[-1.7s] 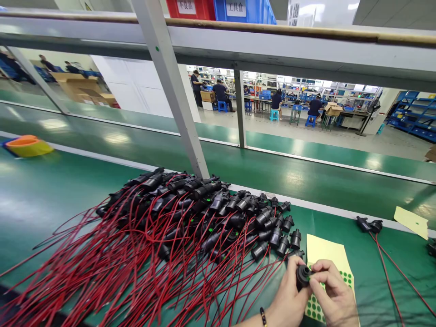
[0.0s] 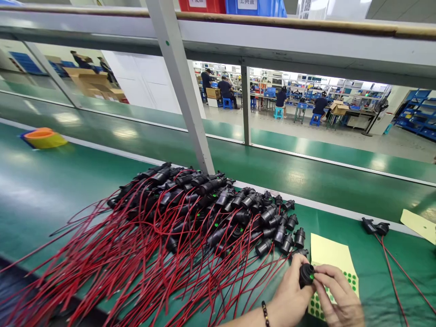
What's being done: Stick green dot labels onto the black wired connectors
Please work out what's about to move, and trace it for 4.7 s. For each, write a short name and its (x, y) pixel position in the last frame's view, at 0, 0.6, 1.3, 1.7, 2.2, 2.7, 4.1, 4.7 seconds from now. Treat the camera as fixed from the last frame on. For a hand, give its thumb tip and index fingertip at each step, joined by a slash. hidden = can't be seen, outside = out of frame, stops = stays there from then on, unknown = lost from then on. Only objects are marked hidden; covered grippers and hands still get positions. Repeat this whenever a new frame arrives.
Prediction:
black connector with red wire: (307, 274) (307, 268) (233, 194) (245, 200) hidden hidden hidden hidden
black connector with red wire: (383, 228) (383, 228) (383, 228) (383, 228) (383, 228) (383, 228) (392, 250) (306, 265)
left hand: (312, 286)/(308, 274) (308, 282)/(310, 267) (233, 199)/(232, 190) (243, 206)/(242, 194) (313, 306)/(320, 292) (310, 310)/(311, 296) (327, 294)/(329, 290) (318, 288)/(313, 272)
right hand: (319, 286)/(312, 279) (318, 276)/(311, 275) (323, 275)/(321, 270) (323, 268)/(319, 268) (361, 258)/(357, 262) (346, 267)/(340, 271) (395, 257)/(400, 232) (329, 268)/(326, 266)

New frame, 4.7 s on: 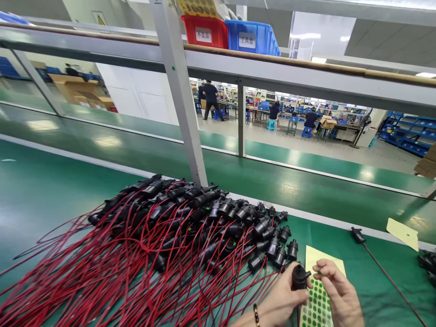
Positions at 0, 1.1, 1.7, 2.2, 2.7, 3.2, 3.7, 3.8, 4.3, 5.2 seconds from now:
black connector with red wire: (300, 277) (303, 286) (303, 285) (302, 284) (302, 285) (301, 287) (261, 221) (258, 218) hidden hidden
green dot sticker: (318, 272) (312, 280) (311, 281) (306, 284) (307, 286) hidden hidden hidden hidden hidden
left hand: (311, 301)/(307, 285) (312, 301)/(307, 291) (307, 297)/(305, 290) (311, 301)/(304, 291) (309, 303)/(304, 292) (308, 305)/(303, 293) (258, 233)/(260, 217) (254, 227)/(255, 213) (300, 290)/(308, 272) (315, 321)/(316, 319)
right hand: (321, 280)/(319, 278) (312, 288)/(313, 297) (311, 289)/(310, 296) (314, 292)/(305, 287) (313, 293)/(305, 290) (311, 298)/(305, 293) unknown

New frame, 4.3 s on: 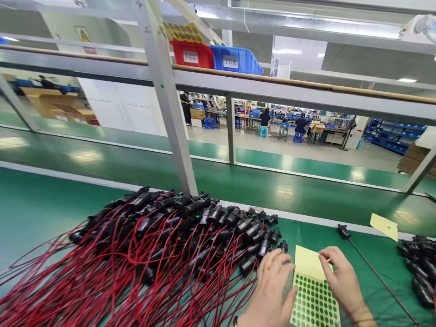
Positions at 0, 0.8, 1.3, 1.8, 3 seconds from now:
black connector with red wire: (344, 232) (344, 232) (343, 231) (293, 277) (295, 289)
left hand: (287, 286)/(294, 268) (306, 318)/(307, 317) (309, 323)/(310, 308) (297, 278)/(302, 276) (301, 313)/(300, 291)
right hand: (322, 257)/(318, 259) (329, 272)/(329, 278) (345, 233)/(351, 220) (300, 291)/(308, 263) (301, 287)/(303, 296)

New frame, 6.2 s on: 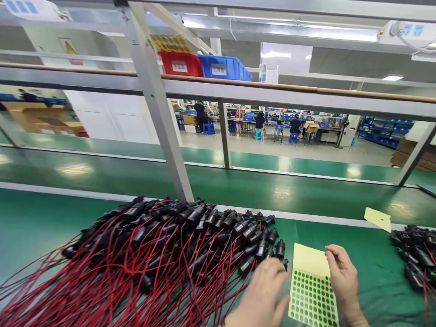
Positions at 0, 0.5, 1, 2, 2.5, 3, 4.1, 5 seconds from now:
black connector with red wire: hidden hidden hidden (283, 267) (287, 280) (288, 288) (283, 283) (284, 285)
green dot sticker: hidden hidden hidden hidden hidden (328, 279) (291, 277) (291, 282)
left hand: (280, 296)/(288, 278) (287, 313)/(297, 297) (289, 317)/(296, 309) (282, 262)/(289, 267) (296, 288)/(289, 282) (301, 297)/(289, 289) (296, 292)/(284, 279) (291, 295)/(284, 281)
right hand: (329, 253)/(325, 252) (343, 276)/(340, 280) (342, 265)/(339, 270) (289, 289)/(290, 294) (334, 274)/(332, 280) (328, 278)/(330, 286) (291, 283)/(292, 292) (291, 284)/(293, 294)

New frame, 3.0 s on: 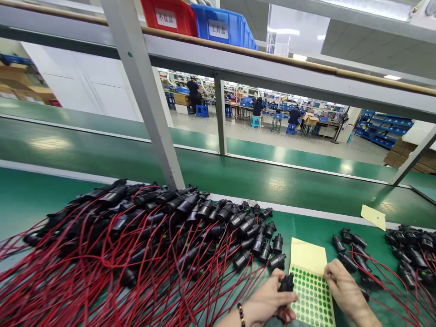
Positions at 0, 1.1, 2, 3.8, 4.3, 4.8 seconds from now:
black connector with red wire: (286, 285) (282, 281) (283, 283) (278, 279) (153, 195) hidden
green dot sticker: (324, 275) (290, 275) (289, 280) (284, 278) hidden hidden
left hand: (300, 297)/(286, 286) (295, 291)/(282, 277) (289, 294)/(282, 279) (279, 299)/(278, 273) (156, 201)/(153, 192) (138, 194)/(134, 190)
right hand: (325, 274)/(326, 282) (290, 283)/(290, 291) (290, 283)/(291, 293) unknown

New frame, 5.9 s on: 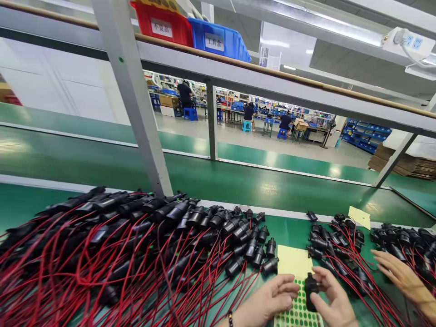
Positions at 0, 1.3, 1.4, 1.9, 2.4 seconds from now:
black connector with red wire: (311, 292) (277, 282) (277, 282) (276, 282) hidden
green dot sticker: hidden (302, 253) (295, 256) (285, 275) (283, 278)
left hand: (295, 307)/(297, 283) (288, 302)/(286, 280) (288, 302)/(285, 277) (290, 297)/(276, 278) unknown
right hand: (311, 292)/(310, 273) (304, 256)/(304, 261) (297, 258)/(297, 264) (288, 274)/(287, 283) (283, 281)/(283, 291)

